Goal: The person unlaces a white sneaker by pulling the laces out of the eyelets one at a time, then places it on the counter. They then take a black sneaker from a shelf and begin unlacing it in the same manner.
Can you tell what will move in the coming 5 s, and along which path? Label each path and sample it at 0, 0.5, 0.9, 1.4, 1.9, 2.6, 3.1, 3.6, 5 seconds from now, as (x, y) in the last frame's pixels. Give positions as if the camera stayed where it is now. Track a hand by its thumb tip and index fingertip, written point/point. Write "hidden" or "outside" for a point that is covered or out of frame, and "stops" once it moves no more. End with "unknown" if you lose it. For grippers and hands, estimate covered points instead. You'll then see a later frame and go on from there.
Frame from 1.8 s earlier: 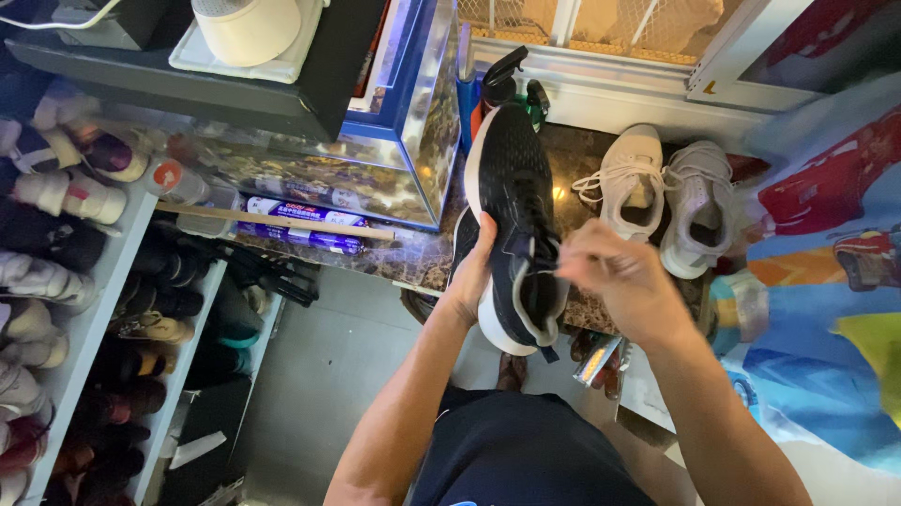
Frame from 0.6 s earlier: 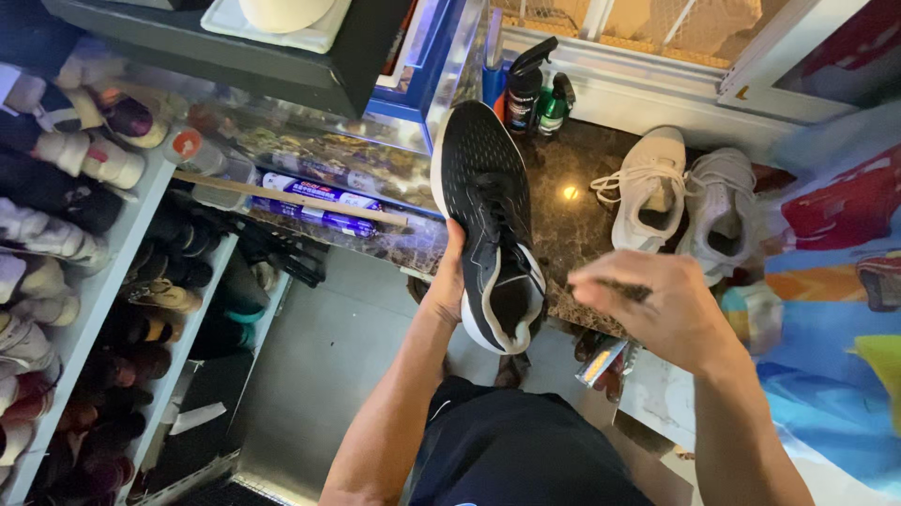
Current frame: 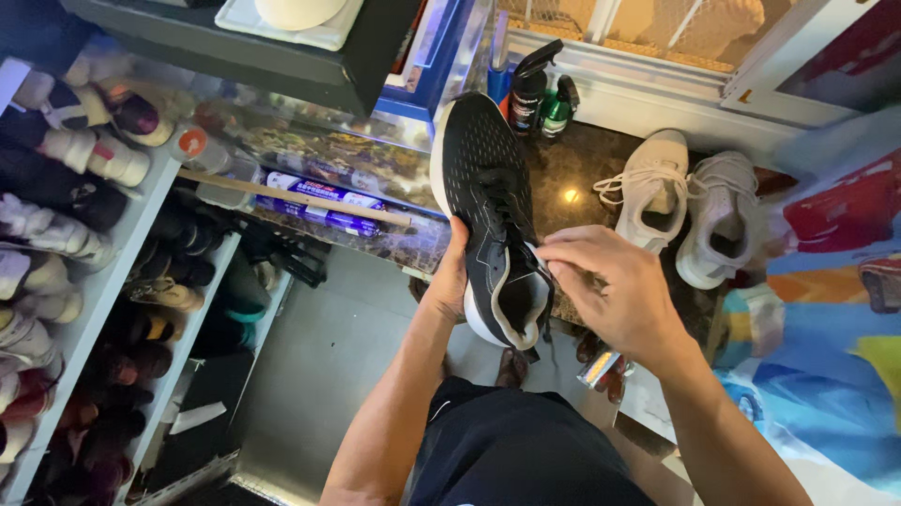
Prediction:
black sneaker with white sole: (491, 219) (499, 220) (506, 209) (525, 236) (537, 212) (537, 201) (538, 200) (548, 190) (569, 134)
black shoelace: (518, 242) (529, 254) (548, 263) (568, 263) (585, 256) (548, 213) (597, 236) (587, 210) (628, 209)
left hand: (451, 220)/(509, 226) (469, 226)/(512, 227) (476, 216)/(511, 215) (494, 219)/(545, 232) (502, 194)/(559, 209) (494, 184)/(568, 195) (490, 181)/(571, 196) (498, 180)/(568, 190) (530, 234)/(520, 132)
right hand: (550, 266)/(543, 247) (545, 306)/(544, 293) (563, 294)/(553, 275) (582, 294)/(568, 255) (582, 302)/(584, 247) (619, 324)/(627, 289) (657, 240)/(661, 210) (618, 229)/(621, 201) (643, 237)/(656, 194)

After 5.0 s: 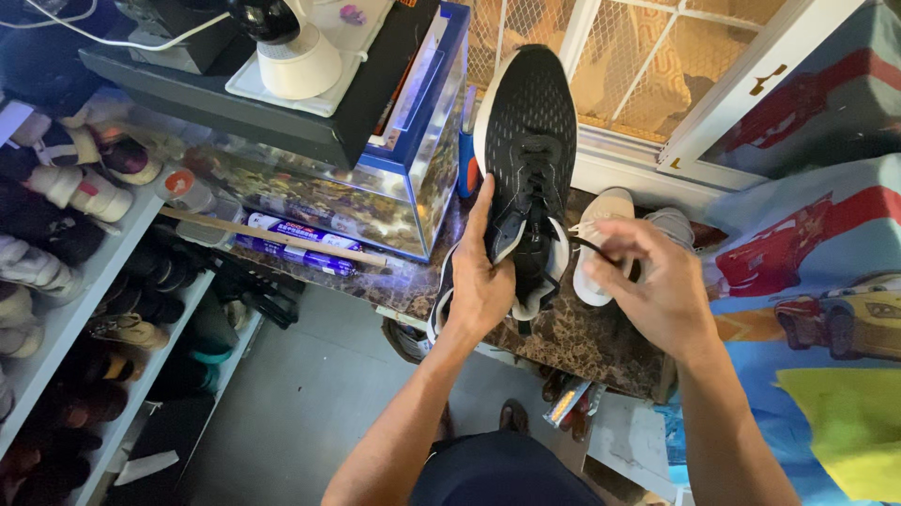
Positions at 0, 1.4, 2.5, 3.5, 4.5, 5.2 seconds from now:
black sneaker with white sole: (527, 180) (528, 180) (519, 178) (522, 186) (508, 182) (522, 186)
black shoelace: (574, 242) (537, 214) (546, 229) (561, 255) (625, 214) (528, 200)
left hand: (497, 261)/(487, 177) (501, 256)/(492, 181) (494, 251)/(484, 191) (487, 258)/(496, 199) (473, 245)/(478, 193) (491, 263)/(492, 195)
right hand: (586, 265)/(595, 230) (512, 360)/(513, 353) (575, 249)/(579, 234) (634, 233)/(613, 204) (784, 226)/(781, 232) (547, 293)/(569, 217)

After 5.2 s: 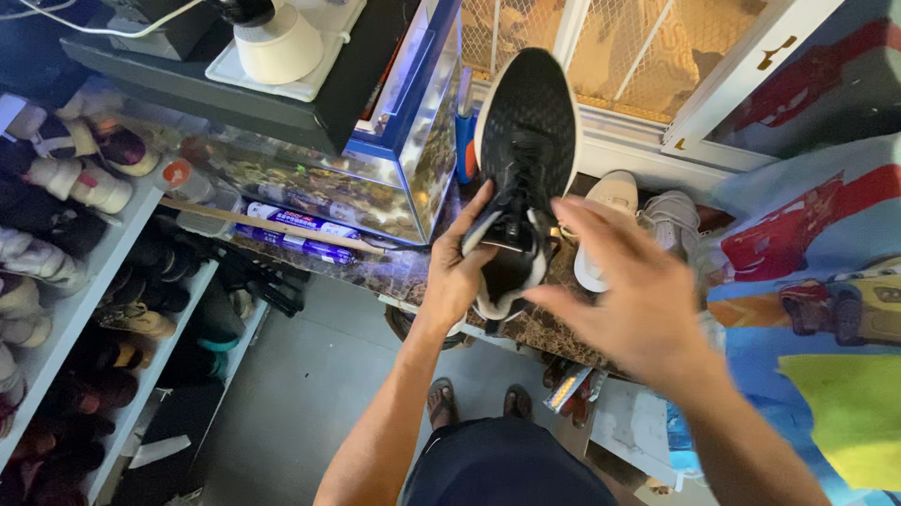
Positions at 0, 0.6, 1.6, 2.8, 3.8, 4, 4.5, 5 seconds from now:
black sneaker with white sole: (521, 176) (547, 168) (521, 160) (515, 170) (511, 174) (539, 179) (542, 174) (543, 170)
black shoelace: (527, 190) (562, 207) (530, 188) (515, 232) (510, 273) (520, 281) (466, 325) (470, 341)
left hand: (488, 255)/(490, 185) (497, 251)/(499, 190) (479, 234)/(483, 184) (469, 253)/(477, 195) (476, 237)/(475, 192) (485, 248)/(489, 197) (494, 250)/(511, 187) (496, 249)/(508, 195)
right hand: (543, 287)/(566, 209) (576, 254)/(580, 200) (557, 338)/(538, 298) (506, 303)/(500, 296) (523, 308)/(521, 303) (532, 313)/(529, 309) (481, 425)/(462, 418) (551, 225)/(549, 217)

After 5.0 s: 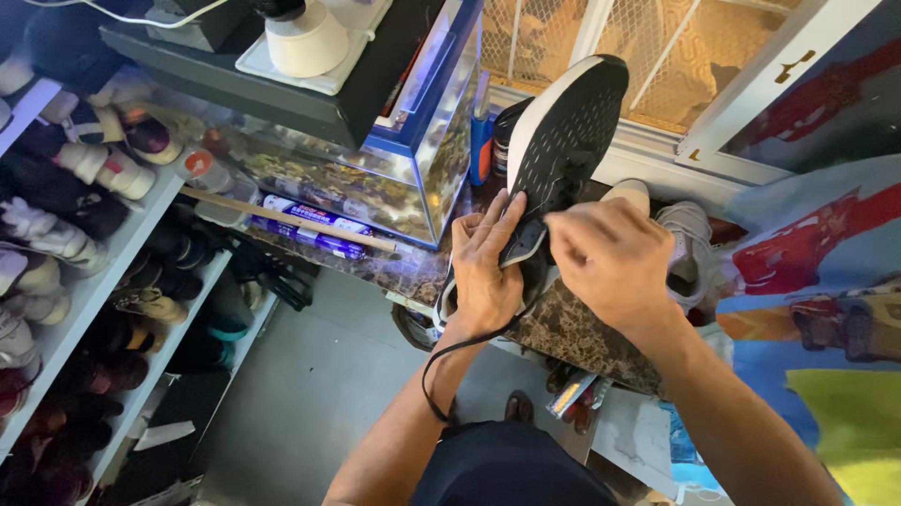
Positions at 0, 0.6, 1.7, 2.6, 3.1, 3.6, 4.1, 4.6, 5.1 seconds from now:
black sneaker with white sole: (558, 171) (569, 184) (536, 200) (509, 193) (526, 190) (533, 188) (544, 189) (567, 203) (574, 203)
black shoelace: (479, 339) (561, 231) (629, 211) (531, 230) (521, 222) (535, 246) (539, 231) (544, 259) (536, 231)
left hand: (507, 249)/(522, 195) (506, 255)/(527, 208) (478, 261)/(496, 216) (457, 250)/(464, 205) (468, 248)/(473, 211) (470, 256)/(480, 210) (481, 256)/(490, 211) (499, 258)/(507, 219) (509, 262)/(506, 222)
right hand: (564, 226)/(562, 218) (571, 249)/(569, 239) (720, 175)/(731, 161) (636, 297)/(635, 295) (515, 290)/(517, 263) (545, 250)/(547, 241) (557, 242)/(588, 200) (586, 222)/(591, 184) (588, 218)/(600, 187)

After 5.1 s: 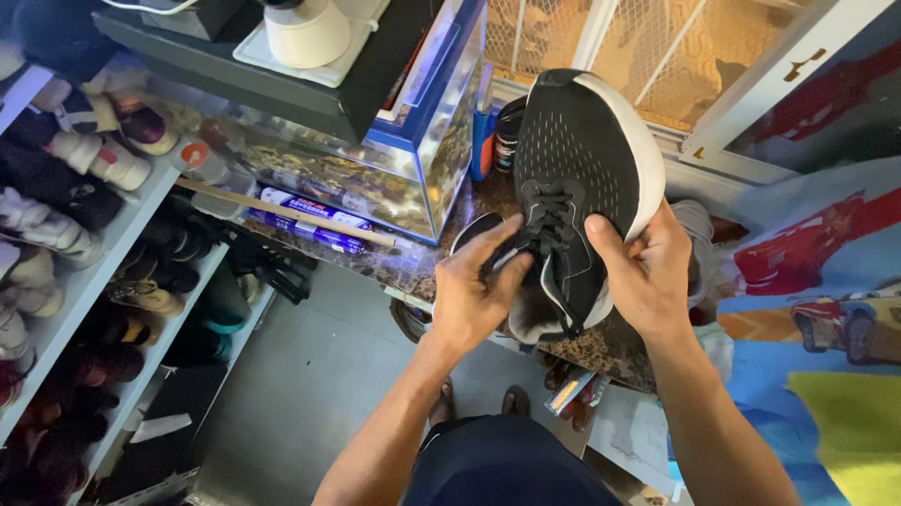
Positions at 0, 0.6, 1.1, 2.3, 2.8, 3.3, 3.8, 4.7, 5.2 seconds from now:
black sneaker with white sole: (580, 204) (582, 203) (616, 193) (617, 207) (636, 212) (651, 208) (643, 216) (608, 242) (616, 242)
black shoelace: (541, 232) (550, 227) (583, 217) (516, 250) (608, 223) (608, 222) (620, 211) (564, 263) (550, 248)
left hand: (513, 263)/(510, 222) (516, 258)/(531, 237) (502, 212)/(497, 187) (467, 285)/(461, 233) (418, 250)/(417, 245) (611, 259)/(602, 225) (608, 257)/(614, 238) (562, 236)/(571, 217) (547, 272)/(536, 278)
right hand: (595, 219)/(606, 187) (594, 216)/(603, 184) (634, 196)/(643, 166) (635, 203)/(648, 183) (651, 206)/(658, 182) (664, 217)/(693, 200) (653, 224)/(683, 210) (621, 236)/(650, 221) (626, 237)/(652, 222)

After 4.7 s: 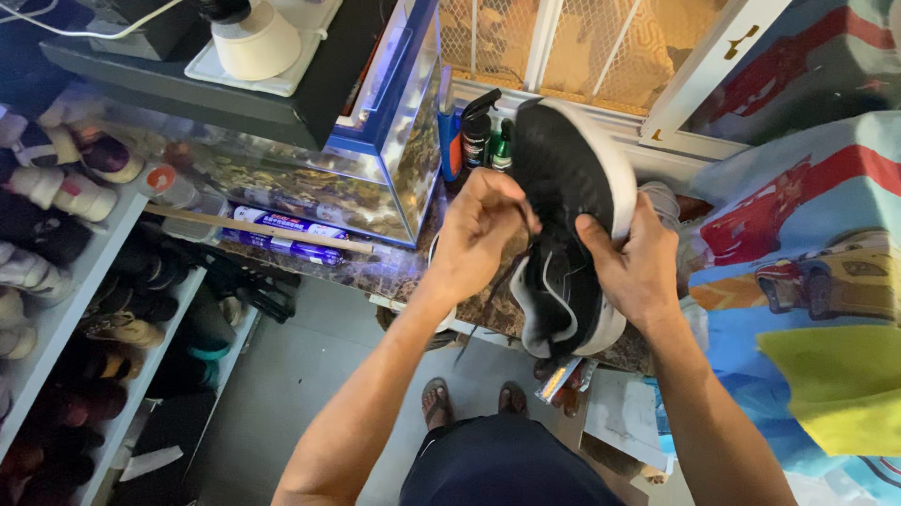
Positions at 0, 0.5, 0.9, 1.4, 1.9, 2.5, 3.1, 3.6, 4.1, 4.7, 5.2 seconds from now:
black sneaker with white sole: (572, 225) (581, 225) (579, 226) (570, 225) (562, 218) (568, 209) (547, 216) (570, 204) (599, 204) (585, 205) (579, 208)
black shoelace: (527, 246) (511, 232) (482, 224) (437, 260) (413, 345) (453, 304) (441, 334) (521, 274) (542, 252) (553, 220) (546, 220)
left hand: (522, 220)/(528, 201) (510, 256)/(500, 262) (385, 227)/(403, 236) (276, 274)/(314, 290) (478, 260)/(474, 234) (532, 231)/(533, 220) (527, 264)/(512, 259) (519, 249)/(530, 232) (352, 278)/(361, 265) (465, 262)/(460, 239) (533, 245)/(526, 223)
right hand: (582, 218)/(610, 202) (589, 219)/(613, 203) (591, 219)/(613, 198) (581, 219)/(595, 204) (577, 213)/(591, 200) (578, 207)/(601, 197) (558, 215)/(589, 194) (583, 206)/(613, 189) (616, 200)/(643, 185) (598, 204)/(633, 193) (588, 206)/(620, 197)

